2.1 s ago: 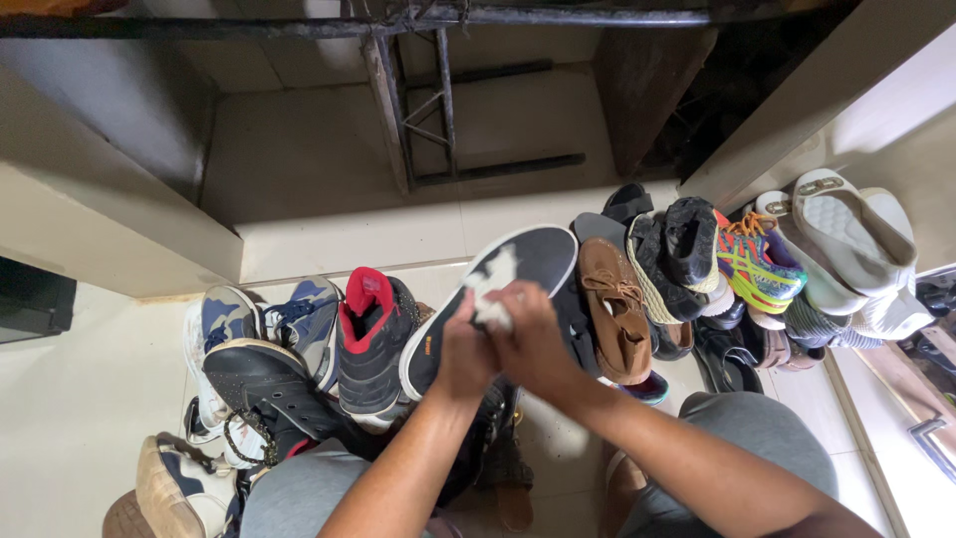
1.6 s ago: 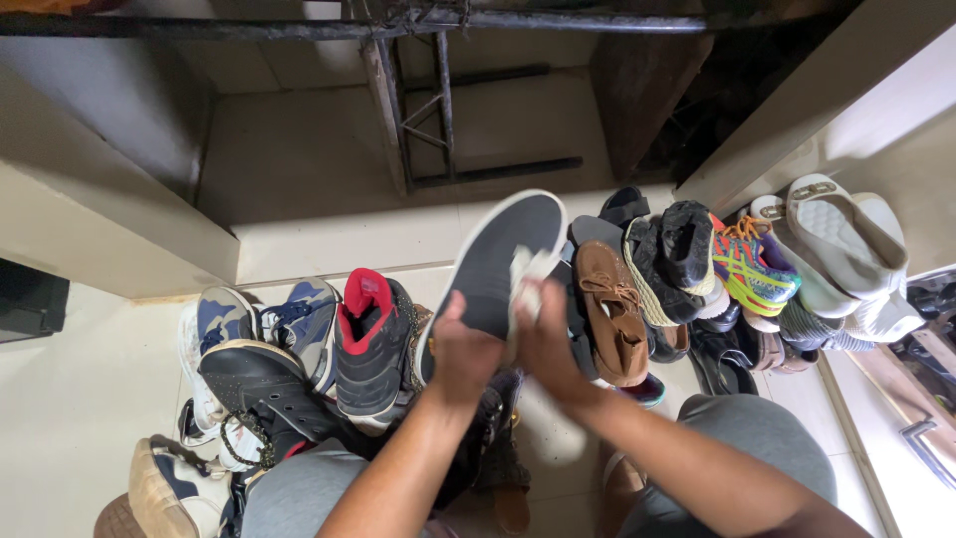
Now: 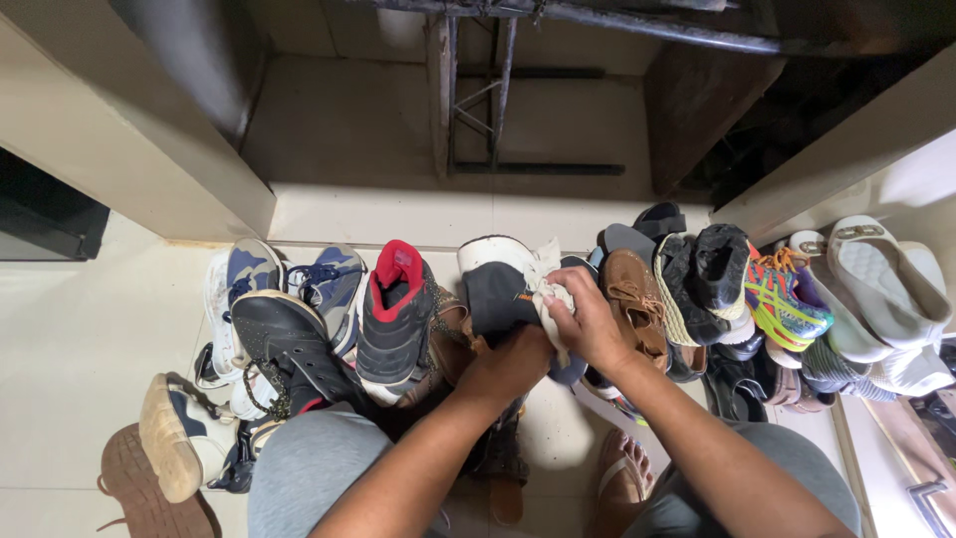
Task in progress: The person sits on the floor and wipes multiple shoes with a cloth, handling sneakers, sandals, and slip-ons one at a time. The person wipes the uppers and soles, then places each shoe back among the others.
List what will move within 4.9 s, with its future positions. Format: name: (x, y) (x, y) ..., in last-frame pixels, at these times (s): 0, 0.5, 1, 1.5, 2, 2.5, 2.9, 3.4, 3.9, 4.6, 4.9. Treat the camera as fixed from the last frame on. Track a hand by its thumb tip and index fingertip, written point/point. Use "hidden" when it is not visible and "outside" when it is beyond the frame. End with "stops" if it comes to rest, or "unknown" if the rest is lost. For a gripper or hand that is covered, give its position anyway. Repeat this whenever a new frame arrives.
black slip-on shoe with white sole: (508, 314) (558, 356) (535, 343) (533, 293) (528, 326) (543, 308) (552, 335) (528, 349) (505, 338) (522, 394) (561, 311)
white cloth: (550, 296) (591, 272) (567, 281) (570, 276) (552, 285) (549, 292) (638, 258) (567, 310) (536, 317) (586, 393) (590, 360)
left hand: (552, 346)/(556, 329) (556, 374)/(554, 379) (545, 367)/(542, 372) (538, 305)/(551, 299) (539, 290)/(573, 294) (549, 291)/(563, 295) (562, 305)/(578, 321) (544, 301)/(556, 314) (530, 283)/(527, 312) (577, 362)/(574, 359) (558, 361)/(576, 341)
right hand: (543, 298)/(545, 275) (588, 263)/(583, 249) (570, 311)/(556, 283) (553, 313)/(564, 288) (558, 298)/(556, 291) (552, 315)/(554, 303) (639, 247)/(646, 241) (559, 312)/(556, 308) (530, 335)/(534, 338) (559, 360)/(555, 356) (573, 308)/(580, 303)

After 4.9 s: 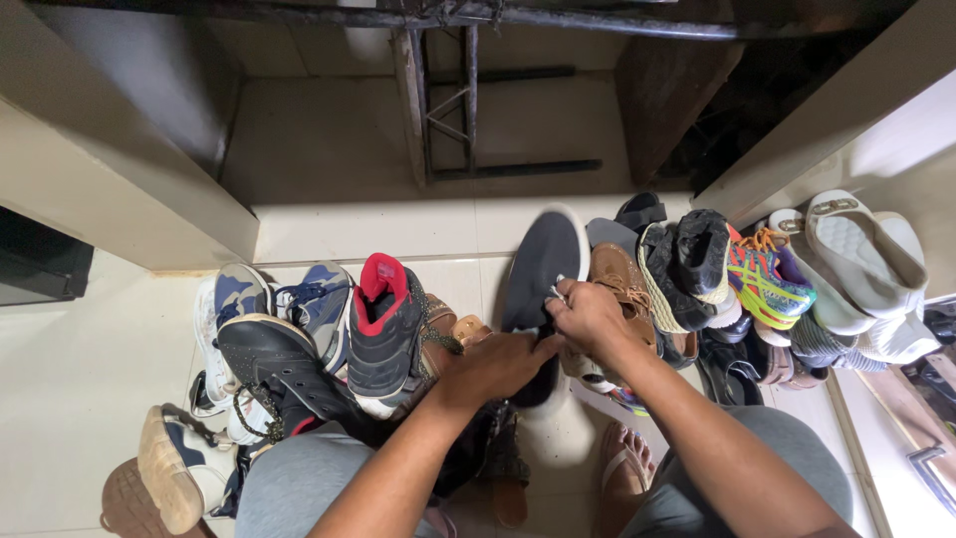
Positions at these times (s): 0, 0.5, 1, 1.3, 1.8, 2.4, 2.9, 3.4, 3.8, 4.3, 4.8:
black slip-on shoe with white sole: (541, 306) (514, 284) (532, 325) (515, 302) (510, 311) (526, 300) (537, 304) (521, 314) (533, 319) (536, 299) (561, 303)
white cloth: (574, 353) (510, 312) (562, 253) (511, 304) (499, 322) (593, 271) (556, 254) (546, 282) (504, 308) (559, 310) (583, 346)
left hand: (541, 356)/(558, 335) (463, 275)/(531, 279) (524, 313)/(557, 320) (488, 292)/(522, 308) (476, 291)/(518, 298) (528, 297)/(550, 300) (509, 301)/(545, 294) (536, 346)/(544, 340) (538, 342)/(547, 320) (516, 283)/(556, 291) (565, 293)/(579, 311)
right hand: (553, 303)/(561, 298) (501, 336)/(507, 342) (565, 257)/(572, 247) (514, 330)/(511, 309) (503, 370)/(500, 322) (591, 255)/(611, 226) (556, 264)/(557, 237) (555, 287)/(547, 264) (516, 306)/(520, 291) (540, 337)/(562, 307) (573, 317)/(589, 305)

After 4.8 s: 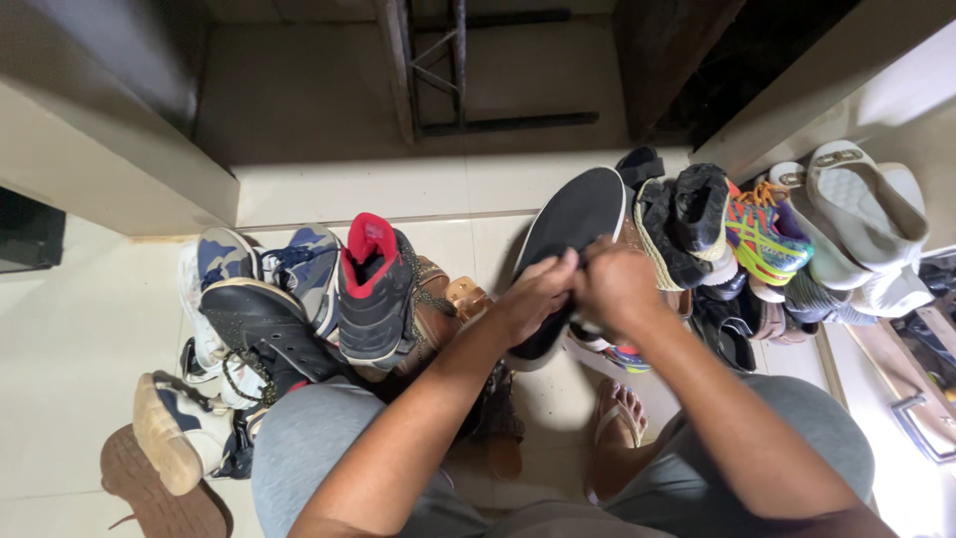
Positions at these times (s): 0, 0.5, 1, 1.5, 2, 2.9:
black slip-on shoe with white sole: (565, 262) (661, 260) stops
white cloth: (586, 306) (706, 280) (537, 370) (551, 348) (656, 272) (613, 191)
black sneaker with grey stripes: (481, 396) (481, 396) (465, 380) (472, 372) (568, 244) (555, 269)
left hand: (567, 252)/(582, 271) (514, 264)/(525, 258) (500, 274)/(512, 268) (495, 276)/(506, 266) (528, 277)/(511, 286) (547, 247)/(573, 248)
right hand: (575, 277)/(592, 265) (687, 242)/(702, 234) (510, 349)/(516, 300) (528, 320)/(523, 286) (637, 223)/(671, 196) (604, 204)/(625, 178)

